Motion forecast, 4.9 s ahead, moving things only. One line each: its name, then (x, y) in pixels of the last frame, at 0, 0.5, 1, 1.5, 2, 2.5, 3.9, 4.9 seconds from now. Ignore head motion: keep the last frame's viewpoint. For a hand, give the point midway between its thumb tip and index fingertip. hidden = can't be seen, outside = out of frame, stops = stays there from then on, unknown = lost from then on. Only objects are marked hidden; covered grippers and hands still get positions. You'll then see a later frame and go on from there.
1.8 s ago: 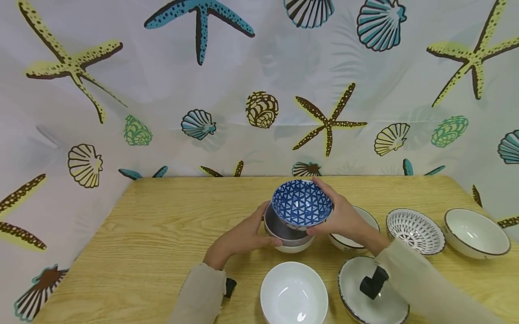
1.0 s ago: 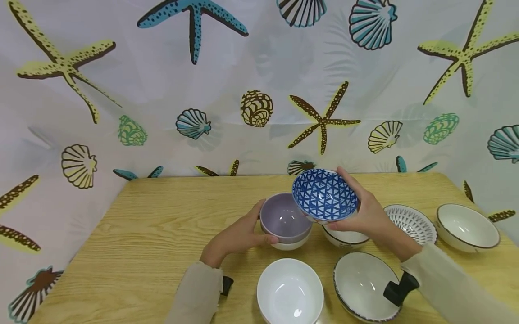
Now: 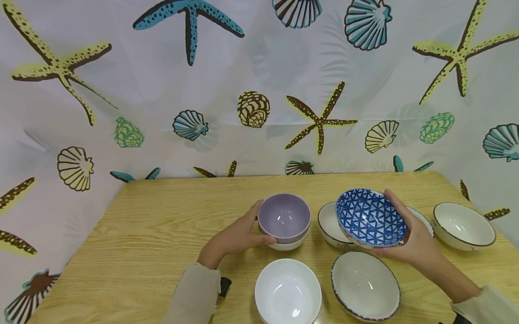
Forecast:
blue patterned bowl: (371, 219) (395, 235) (412, 247) (426, 261) (437, 272) (444, 280) stops
right hand: (353, 213) (376, 227) (389, 238) (401, 249) (410, 256) (416, 262) (419, 267) (417, 252)

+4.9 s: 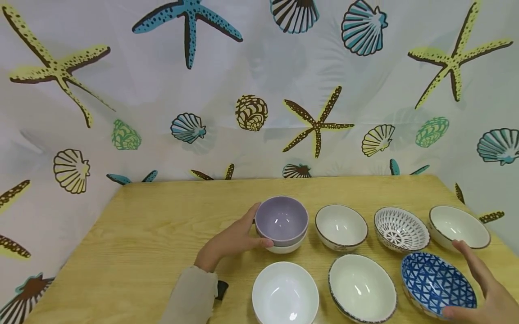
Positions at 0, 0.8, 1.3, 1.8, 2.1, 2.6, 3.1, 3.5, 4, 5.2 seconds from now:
right hand: (414, 255) (354, 237) (327, 219) (305, 207) (295, 206) (287, 208) (278, 210) (275, 211) stops

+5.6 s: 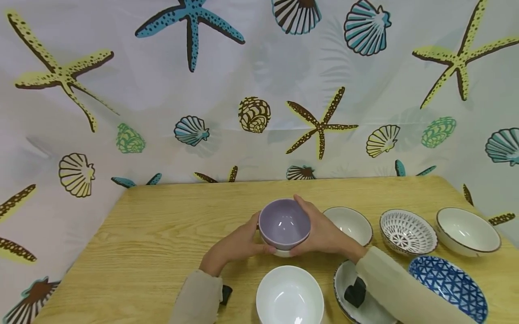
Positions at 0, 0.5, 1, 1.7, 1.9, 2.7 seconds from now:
purple bowl: (285, 224) (286, 222) (291, 213) (303, 205) (313, 202) (377, 201)
right hand: (275, 215) (277, 213) (282, 206) (292, 199) (300, 197) (358, 196)

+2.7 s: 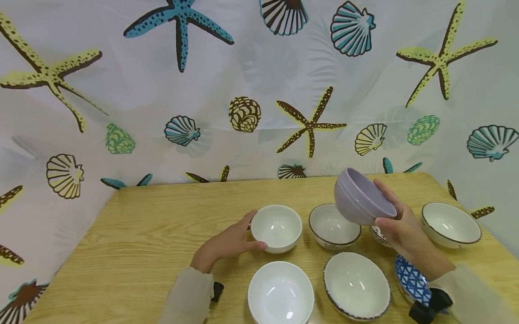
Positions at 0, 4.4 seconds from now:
purple bowl: (364, 197) (491, 273)
right hand: (346, 193) (445, 236)

